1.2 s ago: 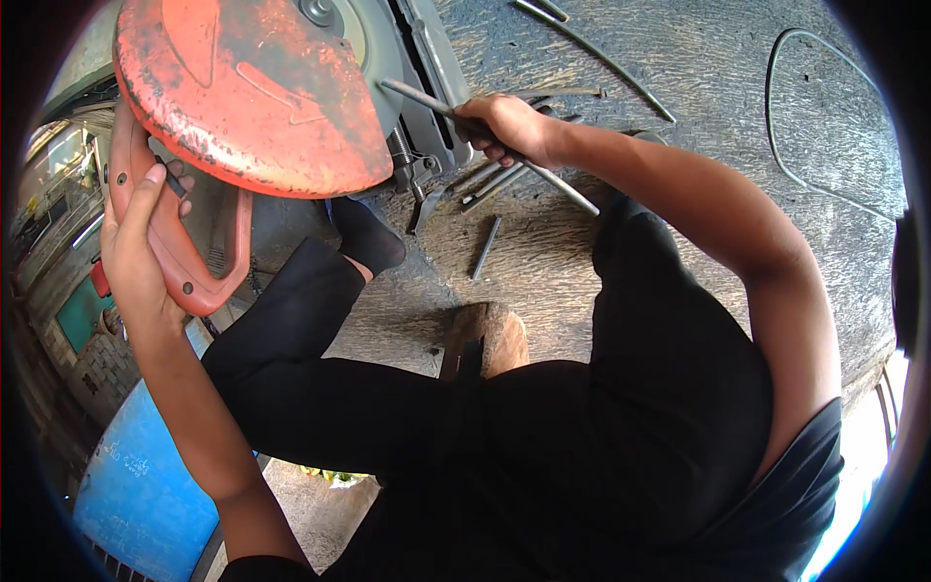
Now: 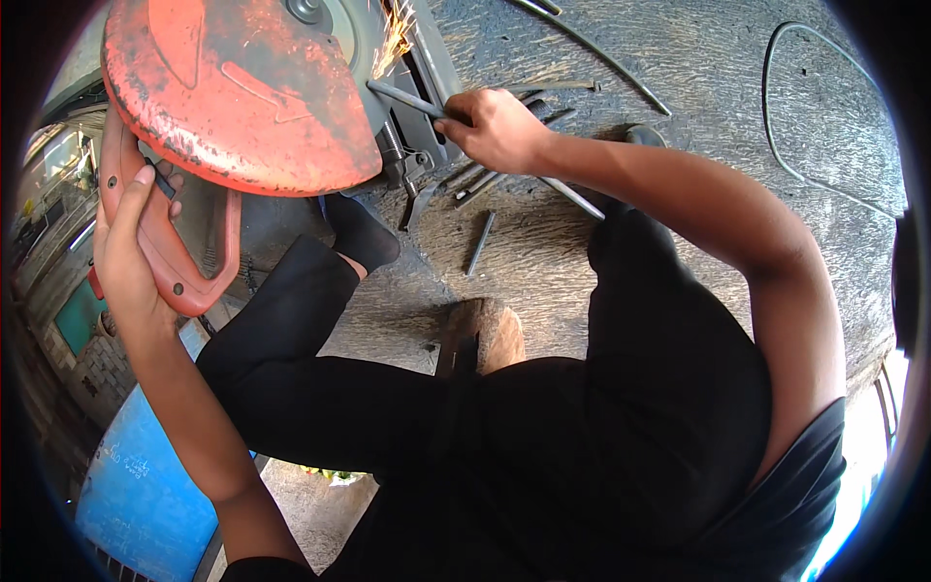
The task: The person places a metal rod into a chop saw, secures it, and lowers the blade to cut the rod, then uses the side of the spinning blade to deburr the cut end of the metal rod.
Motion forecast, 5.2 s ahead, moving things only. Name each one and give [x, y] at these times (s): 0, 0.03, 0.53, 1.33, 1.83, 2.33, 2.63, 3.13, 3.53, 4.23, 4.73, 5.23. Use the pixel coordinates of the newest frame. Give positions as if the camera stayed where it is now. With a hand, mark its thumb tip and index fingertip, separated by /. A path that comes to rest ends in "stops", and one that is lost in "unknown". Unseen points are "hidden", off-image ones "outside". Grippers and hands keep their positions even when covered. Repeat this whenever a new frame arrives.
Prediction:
long metal rod: [492, 138] [492, 138] [488, 132] [479, 145] [481, 153] [478, 149] [493, 118] [478, 127] [477, 128] [497, 38] [489, 26] [489, 28]
right hand: [439, 125]/[457, 128] [439, 125]/[456, 127] [452, 102]/[452, 132] [429, 117]/[448, 144] [428, 121]/[449, 132] [431, 126]/[448, 128] [465, 86]/[455, 121] [440, 99]/[446, 129] [434, 107]/[447, 123] [449, 48]/[467, 46] [438, 36]/[459, 32] [442, 37]/[461, 35]

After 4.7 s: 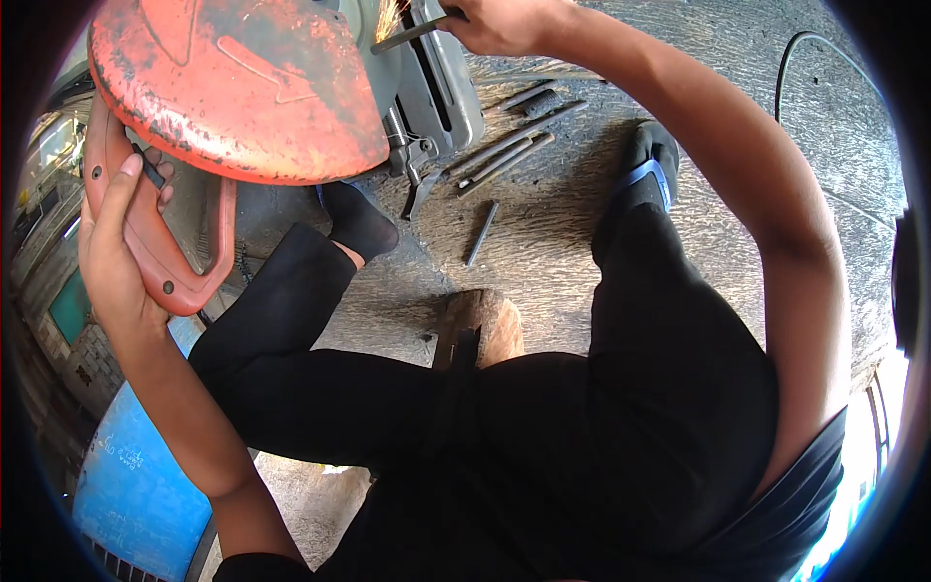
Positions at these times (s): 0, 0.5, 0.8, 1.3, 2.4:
right hand: [450, 18]/[473, 15] [455, 20]/[475, 18] [462, 28]/[479, 25] stops

